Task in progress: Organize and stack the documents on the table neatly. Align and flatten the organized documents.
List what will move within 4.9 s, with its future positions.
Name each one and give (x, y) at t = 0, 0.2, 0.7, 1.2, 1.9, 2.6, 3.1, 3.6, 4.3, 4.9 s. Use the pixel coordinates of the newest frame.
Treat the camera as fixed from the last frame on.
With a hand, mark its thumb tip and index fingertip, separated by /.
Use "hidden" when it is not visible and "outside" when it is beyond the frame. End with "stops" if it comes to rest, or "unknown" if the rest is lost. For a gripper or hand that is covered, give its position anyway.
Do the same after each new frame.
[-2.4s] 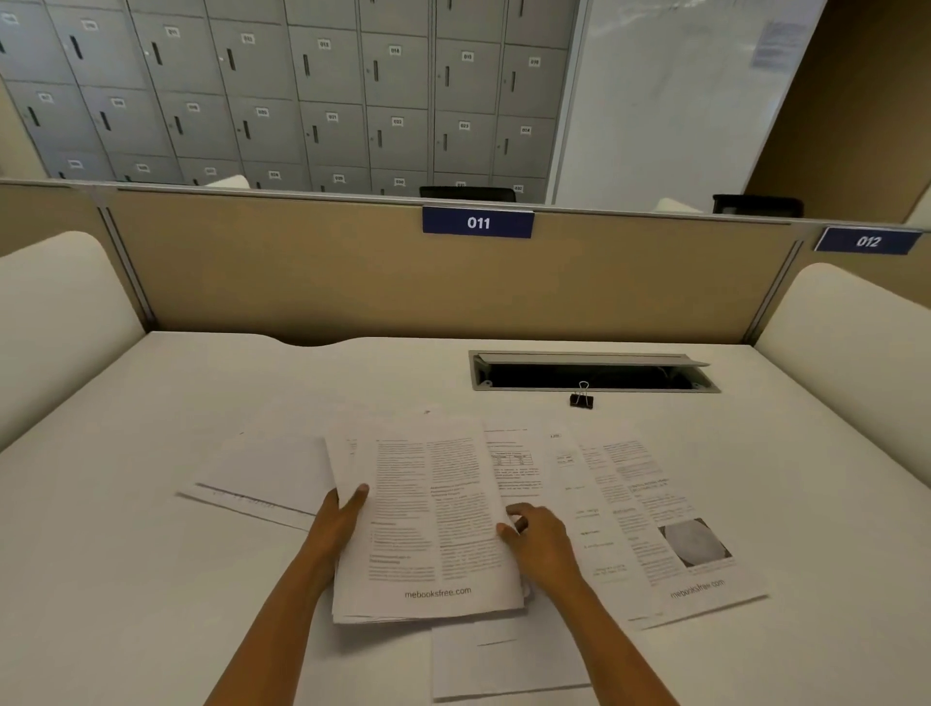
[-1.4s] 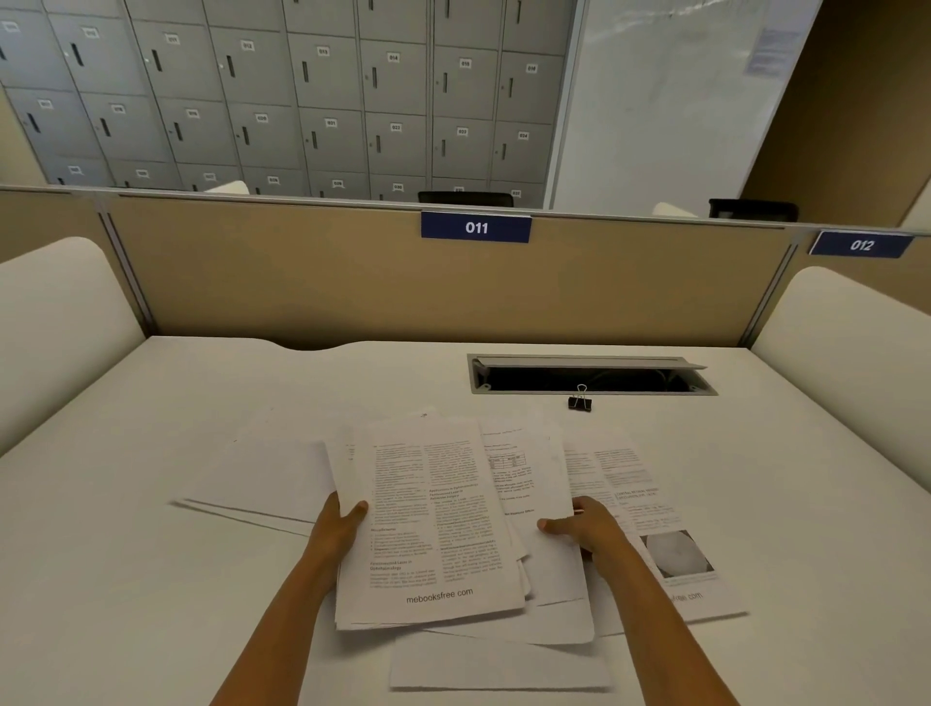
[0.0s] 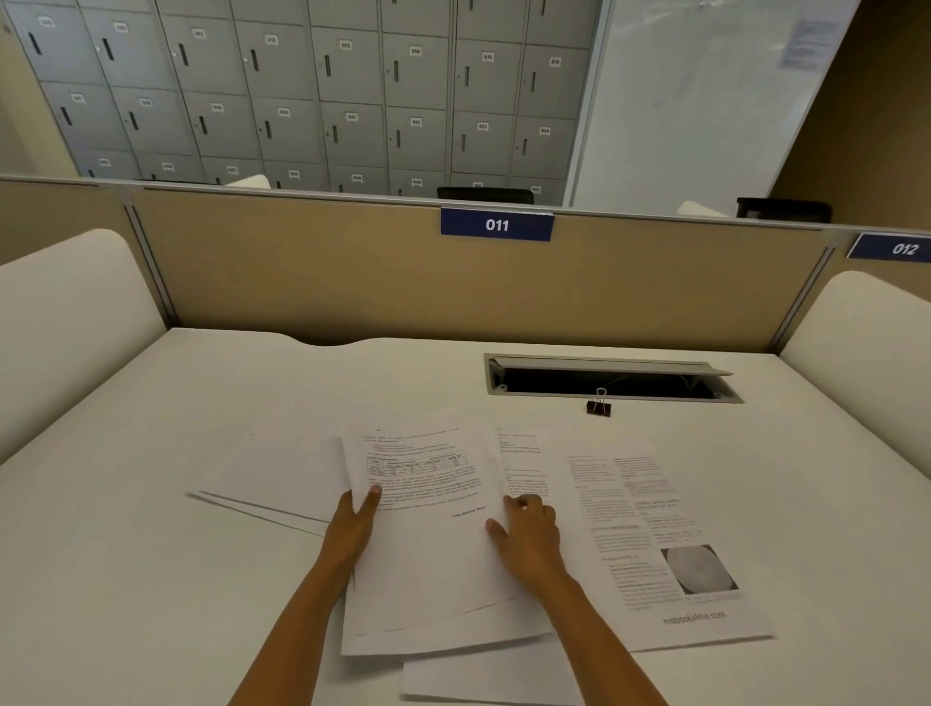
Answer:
stack of printed papers: (441, 539) (442, 533) (459, 540) (477, 437) (474, 447) (480, 459) (483, 462) (483, 466) (489, 467) (491, 469)
left hand: (377, 483)/(365, 482) (382, 494)/(373, 478) (414, 503)/(407, 477) (435, 443)/(425, 409) (437, 438)/(435, 404) (443, 452)/(443, 412) (445, 447)/(440, 413) (446, 445)/(441, 412) (449, 440)/(443, 414) (450, 447)/(447, 418)
right hand: (490, 514)/(506, 491) (499, 507)/(522, 477) (505, 517)/(511, 489) (527, 456)/(532, 421) (539, 332)/(598, 239) (503, 369)/(498, 315) (450, 349)/(448, 342) (416, 343)/(417, 339) (422, 350)/(428, 306) (555, 426)/(555, 383)

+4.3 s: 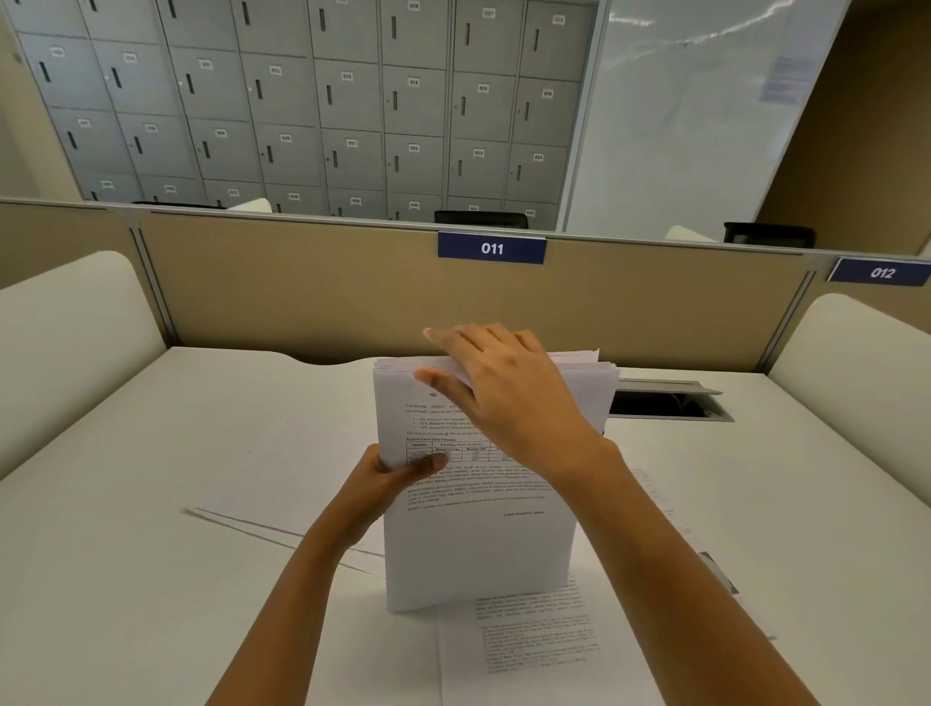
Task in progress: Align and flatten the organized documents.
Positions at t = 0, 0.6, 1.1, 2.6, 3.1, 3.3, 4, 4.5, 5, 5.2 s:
stack of printed papers: (484, 483) (487, 485) (480, 472) (457, 468) (467, 548) (468, 553) (475, 537) (489, 474) (490, 465) (478, 450)
left hand: (446, 457)/(440, 432) (446, 464)/(444, 435) (439, 463)/(435, 434) (382, 471)/(385, 451) (385, 538)/(369, 526) (378, 523)/(349, 503) (379, 516)/(367, 494) (397, 471)/(398, 459) (409, 478)/(405, 474) (409, 472)/(398, 467)
right hand: (420, 369)/(426, 327) (548, 442)/(548, 401) (517, 474)/(521, 433) (575, 452)/(576, 432) (563, 536)/(570, 515) (570, 538)/(579, 512) (562, 532)/(570, 510) (553, 496)/(559, 476) (556, 502)/(566, 480) (587, 465)/(608, 451)

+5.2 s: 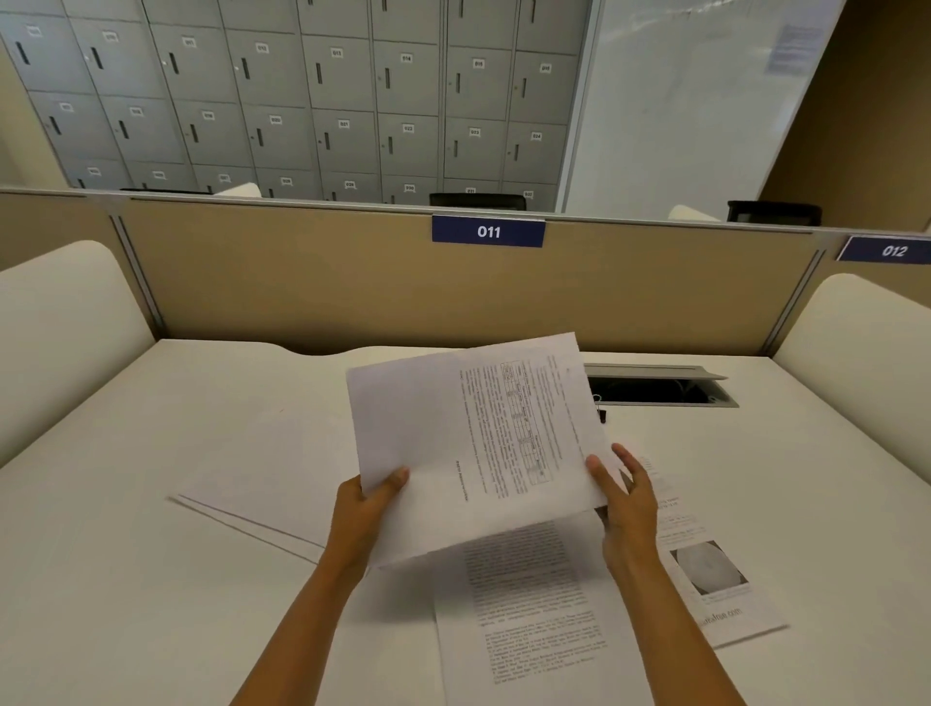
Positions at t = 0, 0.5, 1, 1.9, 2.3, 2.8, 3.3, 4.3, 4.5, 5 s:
stack of printed papers: (476, 444) (484, 439) (473, 486) (439, 533) (440, 534) (435, 557) (443, 538) stops
sheet with round photo: (669, 539) (669, 539) (669, 539) (646, 547) (697, 478) (465, 494) (450, 536) stops
sheets with table and handwritten notes: hidden hidden hidden hidden (618, 539) (618, 539) (616, 542) (603, 523) (616, 523) (594, 530)
left hand: (403, 468)/(392, 463) (436, 491)/(417, 475) (412, 472)/(417, 467) (376, 511)/(368, 506) (377, 513)/(371, 509) (352, 486)/(384, 511) (375, 513)/(364, 505) stops
right hand: (588, 457)/(610, 442) (506, 469)/(521, 451) (512, 499)/(515, 470) (669, 582)/(721, 547) (751, 506)/(760, 504) (517, 513)/(539, 481) (594, 534)/(639, 517) (592, 532)/(621, 514) (617, 512)/(642, 496) (577, 564)/(592, 549)

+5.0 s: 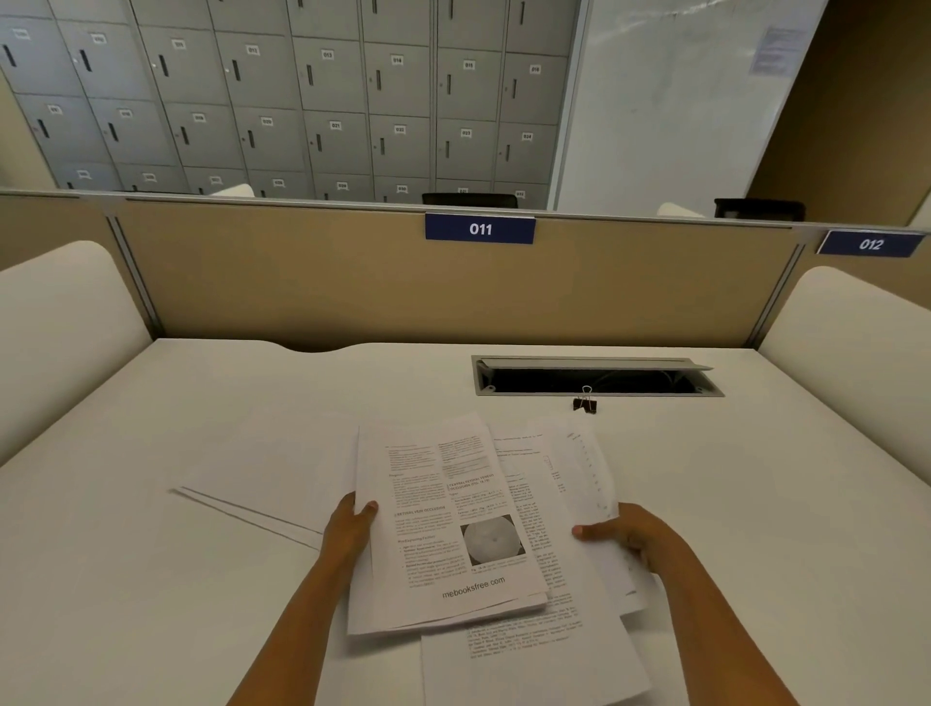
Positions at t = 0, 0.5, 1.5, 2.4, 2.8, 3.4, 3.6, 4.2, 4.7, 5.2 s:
stack of printed papers: (441, 524) (442, 523) (438, 519) (439, 520) (436, 536) (439, 527) (445, 514) (475, 468) (488, 459) (495, 465)
sheets with table and handwritten notes: (582, 502) (646, 398) (436, 510) (436, 514) hidden hidden hidden hidden hidden hidden
sheet of dense text: (550, 587) (550, 587) (541, 587) (633, 468) (462, 465) (440, 519) (444, 505) hidden hidden hidden
left hand: (374, 501)/(363, 495) (375, 500)/(364, 495) (371, 500)/(359, 491) (374, 498)/(361, 489) (347, 476)/(368, 496) (388, 498)/(375, 481) (387, 492)/(380, 472) (418, 465)/(407, 444) (437, 457)/(436, 433) (443, 446)/(443, 420)
right hand: (569, 544)/(583, 532) (711, 398)/(721, 376) (540, 560)/(591, 524) (702, 420)/(705, 410) (539, 456)/(547, 436) (506, 513)/(520, 494) (502, 509)/(528, 488) (513, 478)/(529, 450) (526, 469)/(529, 436) (529, 472)/(535, 431)

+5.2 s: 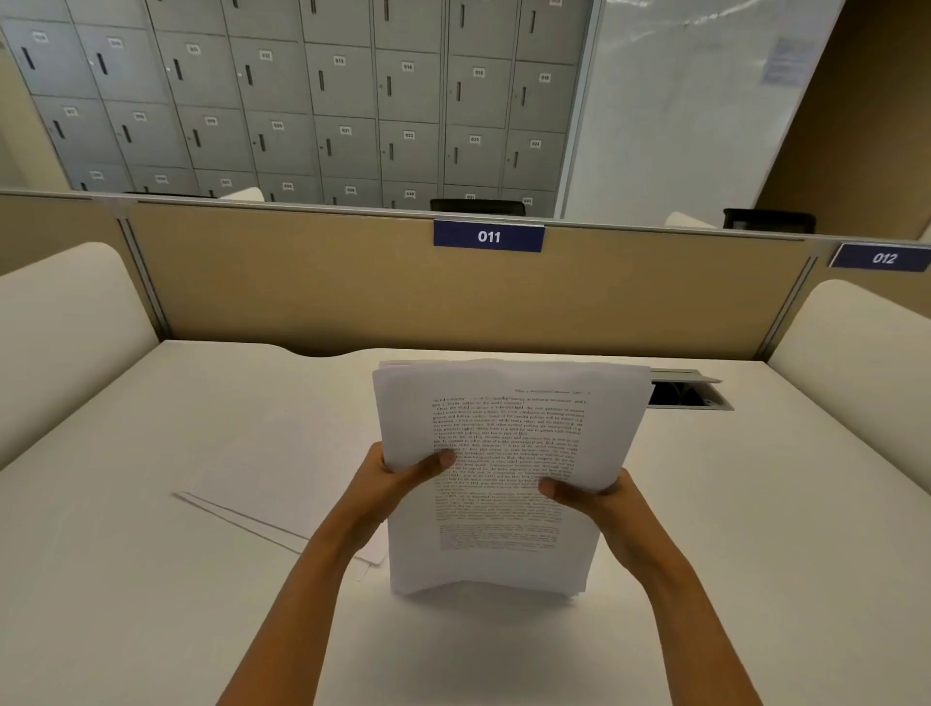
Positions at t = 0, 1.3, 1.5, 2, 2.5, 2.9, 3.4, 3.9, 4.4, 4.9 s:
stack of printed papers: (502, 477) (457, 427) (450, 461) (472, 519) (476, 520) (494, 473) (501, 485) (501, 491) (504, 498) (502, 501)
left hand: (450, 457)/(450, 430) (439, 457)/(427, 453) (385, 460)/(368, 456) (377, 515)/(359, 496) (367, 493)/(371, 508) (392, 477)/(385, 461) (421, 458)/(406, 441) (414, 474)/(417, 439) (387, 409)/(407, 428) (405, 431)/(401, 435)
right hand: (537, 486)/(543, 444) (495, 500)/(506, 466) (513, 509)/(517, 480) (569, 534)/(591, 516) (577, 536)/(594, 516) (584, 494)/(596, 475) (574, 496)/(576, 472) (578, 513)/(577, 473) (597, 481)/(593, 460) (611, 465)/(607, 451)

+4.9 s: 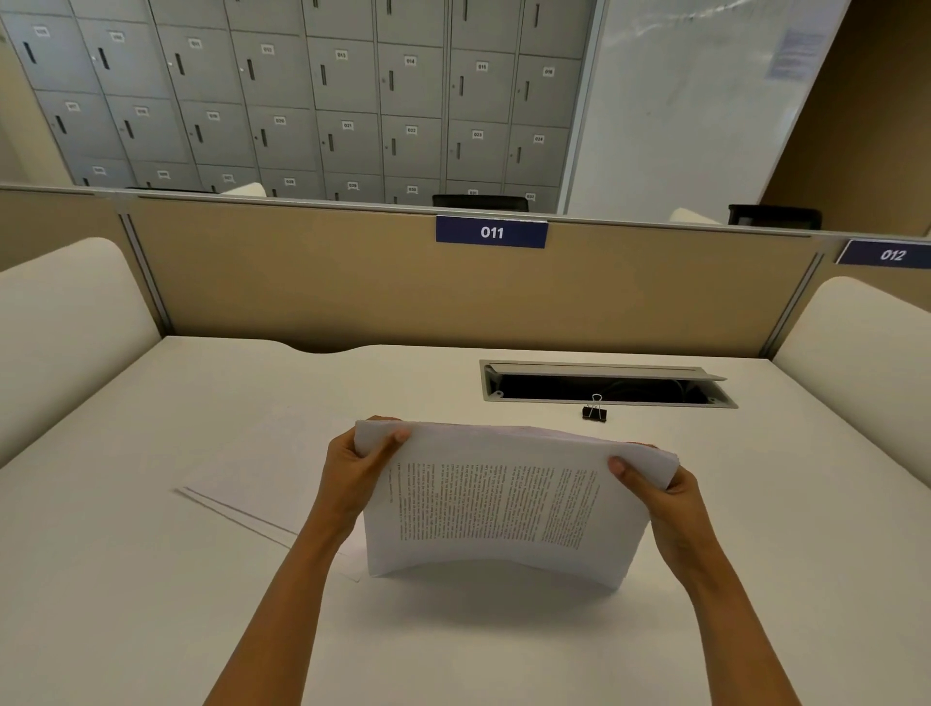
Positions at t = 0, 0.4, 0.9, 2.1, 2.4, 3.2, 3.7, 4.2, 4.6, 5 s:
stack of printed papers: (505, 501) (516, 494) (495, 463) (444, 543) (494, 474) (500, 470) (503, 477) (488, 444) (495, 421) (534, 444)
left hand: (407, 429)/(403, 433) (411, 466)/(408, 450) (467, 470)/(463, 465) (406, 468)/(417, 453) (389, 443)/(381, 428) (429, 461)/(420, 433) (427, 474)/(423, 446) (416, 452)/(415, 446) (458, 465)/(447, 465) (339, 481)/(324, 471)
right hand: (616, 464)/(611, 450) (594, 484)/(595, 469) (536, 508)/(549, 505) (544, 508)/(540, 497) (574, 491)/(571, 480) (565, 488)/(570, 461) (566, 505)/(573, 470) (590, 482)/(593, 465) (502, 465)/(518, 444) (552, 491)/(569, 477)

